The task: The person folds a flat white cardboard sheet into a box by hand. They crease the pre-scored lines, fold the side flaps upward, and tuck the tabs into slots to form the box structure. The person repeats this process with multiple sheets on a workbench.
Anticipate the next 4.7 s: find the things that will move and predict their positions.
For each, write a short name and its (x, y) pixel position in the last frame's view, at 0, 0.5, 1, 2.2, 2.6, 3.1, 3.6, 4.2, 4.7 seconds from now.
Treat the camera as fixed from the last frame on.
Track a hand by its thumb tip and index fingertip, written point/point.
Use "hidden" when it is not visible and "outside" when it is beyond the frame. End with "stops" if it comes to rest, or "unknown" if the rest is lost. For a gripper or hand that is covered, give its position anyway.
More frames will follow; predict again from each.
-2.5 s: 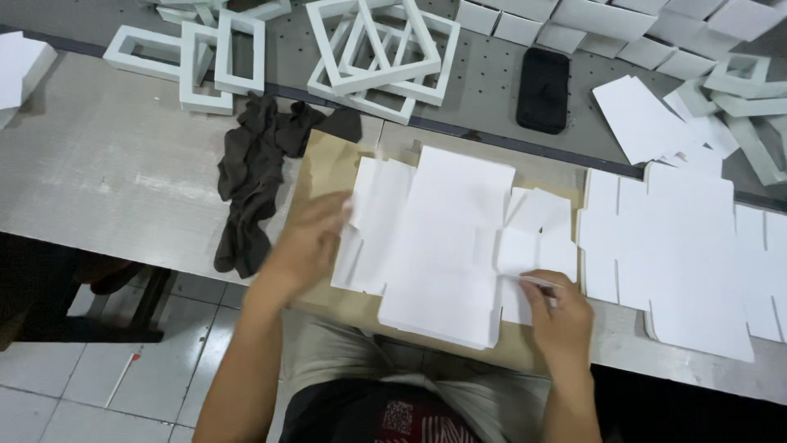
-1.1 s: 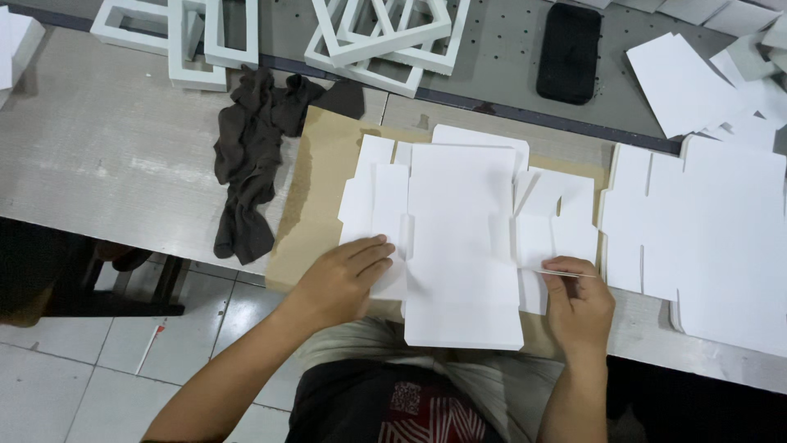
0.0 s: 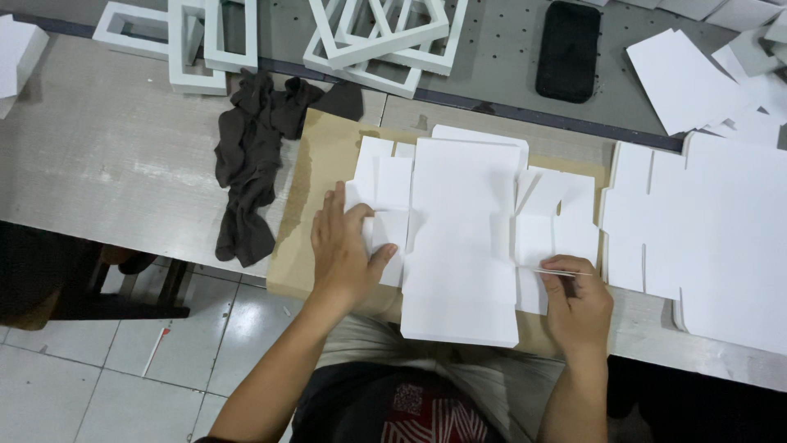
white cardboard box blank: (461, 240) (461, 238) (461, 239) (497, 271) (478, 258) (446, 215) (442, 229) (456, 231) (457, 228)
left hand: (391, 248)/(369, 216) (396, 244)/(394, 223) (393, 241)/(393, 228) (403, 268)/(382, 154) (420, 222)/(418, 203) (410, 267)/(384, 235) (438, 304)/(431, 282) (479, 302)/(518, 272) (473, 289)/(504, 262)
right hand: (545, 264)/(548, 268) (549, 272)/(549, 267) (548, 272)/(547, 268) (634, 355)/(629, 332) (646, 287)/(703, 243) (517, 301)/(655, 303) (523, 305)/(518, 263) (536, 295)/(523, 276) (535, 298)/(517, 285)

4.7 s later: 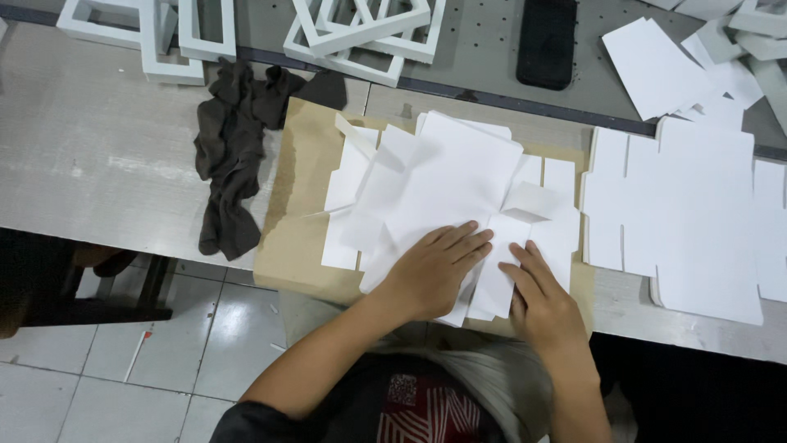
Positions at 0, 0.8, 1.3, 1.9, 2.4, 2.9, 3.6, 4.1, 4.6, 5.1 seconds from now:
white cardboard box blank: (443, 214) (444, 213) (444, 214) (423, 216) (439, 227) (442, 231) stops
left hand: (460, 273)/(490, 246) (461, 272)/(489, 247) (458, 277)/(494, 255) (333, 195)/(348, 175) (372, 208)/(353, 184) (384, 207)/(392, 184) (389, 208)/(405, 186) (393, 208)/(407, 196) (395, 214)/(404, 170) (398, 210)/(400, 163)
right hand: (521, 279)/(502, 267) (508, 253)/(542, 236) (505, 252)/(510, 251) (560, 249)/(548, 236) (514, 237)/(510, 218) (521, 206)/(533, 166) (489, 203)/(490, 195) (485, 211)/(489, 206) (490, 207)/(493, 203) (518, 193)/(504, 181)

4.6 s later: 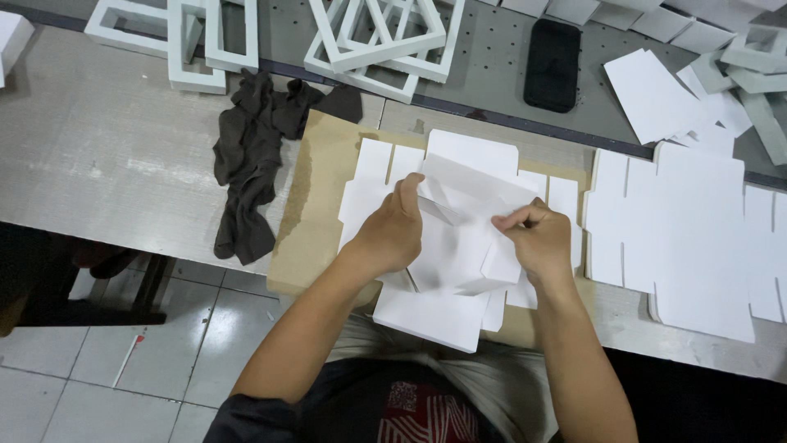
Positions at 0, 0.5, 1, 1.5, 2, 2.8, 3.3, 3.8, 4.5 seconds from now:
white cardboard box blank: (451, 246) (453, 246) (453, 247) (454, 250) (453, 253) (452, 256) (454, 257) stops
left hand: (406, 224)/(416, 183) (409, 221)/(412, 176) (408, 223)/(411, 177) (406, 221)/(411, 175) (401, 213)/(409, 194) (414, 223)/(401, 188) (408, 223)/(412, 196) (423, 237)/(439, 197) (406, 226)/(431, 197)
right hand: (495, 221)/(499, 218) (525, 209)/(511, 197) (496, 218)/(504, 207) (485, 223)/(507, 205) (488, 225)/(493, 232) (497, 241)/(490, 222) (502, 239)/(495, 212) (499, 240)/(494, 213) (505, 239)/(498, 211)

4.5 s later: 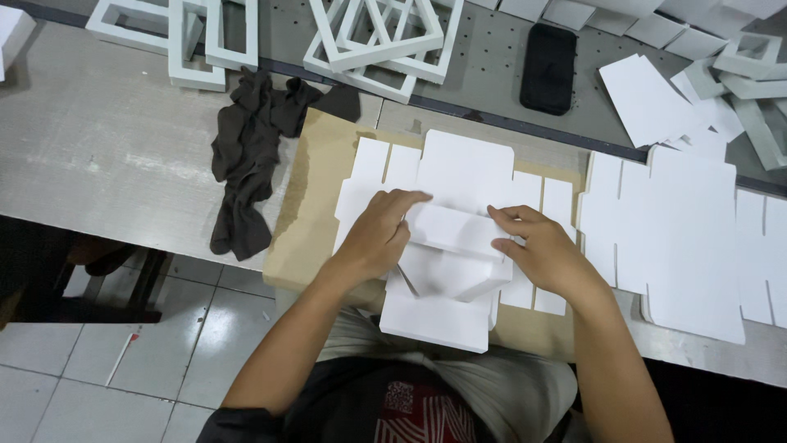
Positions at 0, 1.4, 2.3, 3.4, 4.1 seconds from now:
left hand: (400, 225)/(424, 198) (426, 216)/(436, 222) (437, 223)/(448, 215) (403, 228)/(404, 221) (437, 220)/(433, 214)
right hand: (497, 240)/(491, 213) (510, 230)/(490, 222) (504, 258)/(522, 198) (504, 242)/(515, 216) (503, 229)/(486, 207)

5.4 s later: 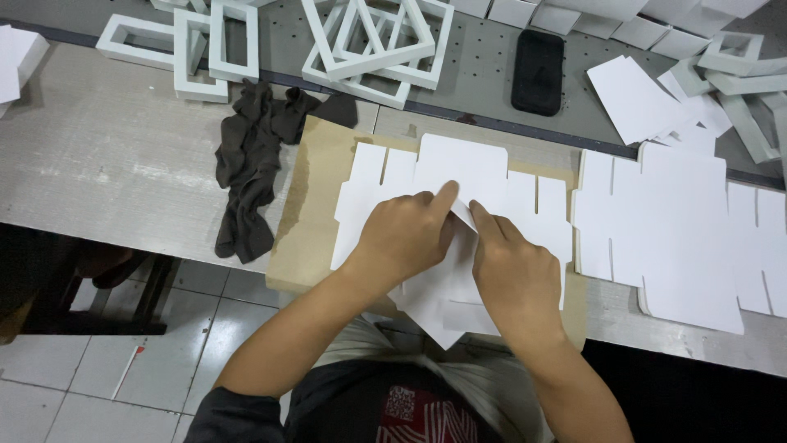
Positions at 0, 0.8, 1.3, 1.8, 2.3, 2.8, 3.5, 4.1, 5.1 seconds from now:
white cardboard box blank: (453, 268) (456, 277) (449, 185) (452, 239) (449, 246) (450, 249) (448, 248) (449, 247) (443, 256)
left hand: (439, 213)/(442, 204) (426, 246)/(451, 210) (438, 229)/(374, 201) (398, 231)/(410, 206) (407, 210)/(417, 212) (414, 213)/(414, 216) (416, 216)/(413, 217) (416, 215)/(396, 191) (410, 221)/(407, 218)
right hand: (493, 234)/(477, 211) (475, 235)/(469, 225) (492, 223)/(495, 205) (500, 241)/(494, 235) (492, 226)/(482, 232) (483, 235)/(479, 237) (478, 234)/(471, 234) (480, 240)/(524, 192) (480, 246)/(487, 238)

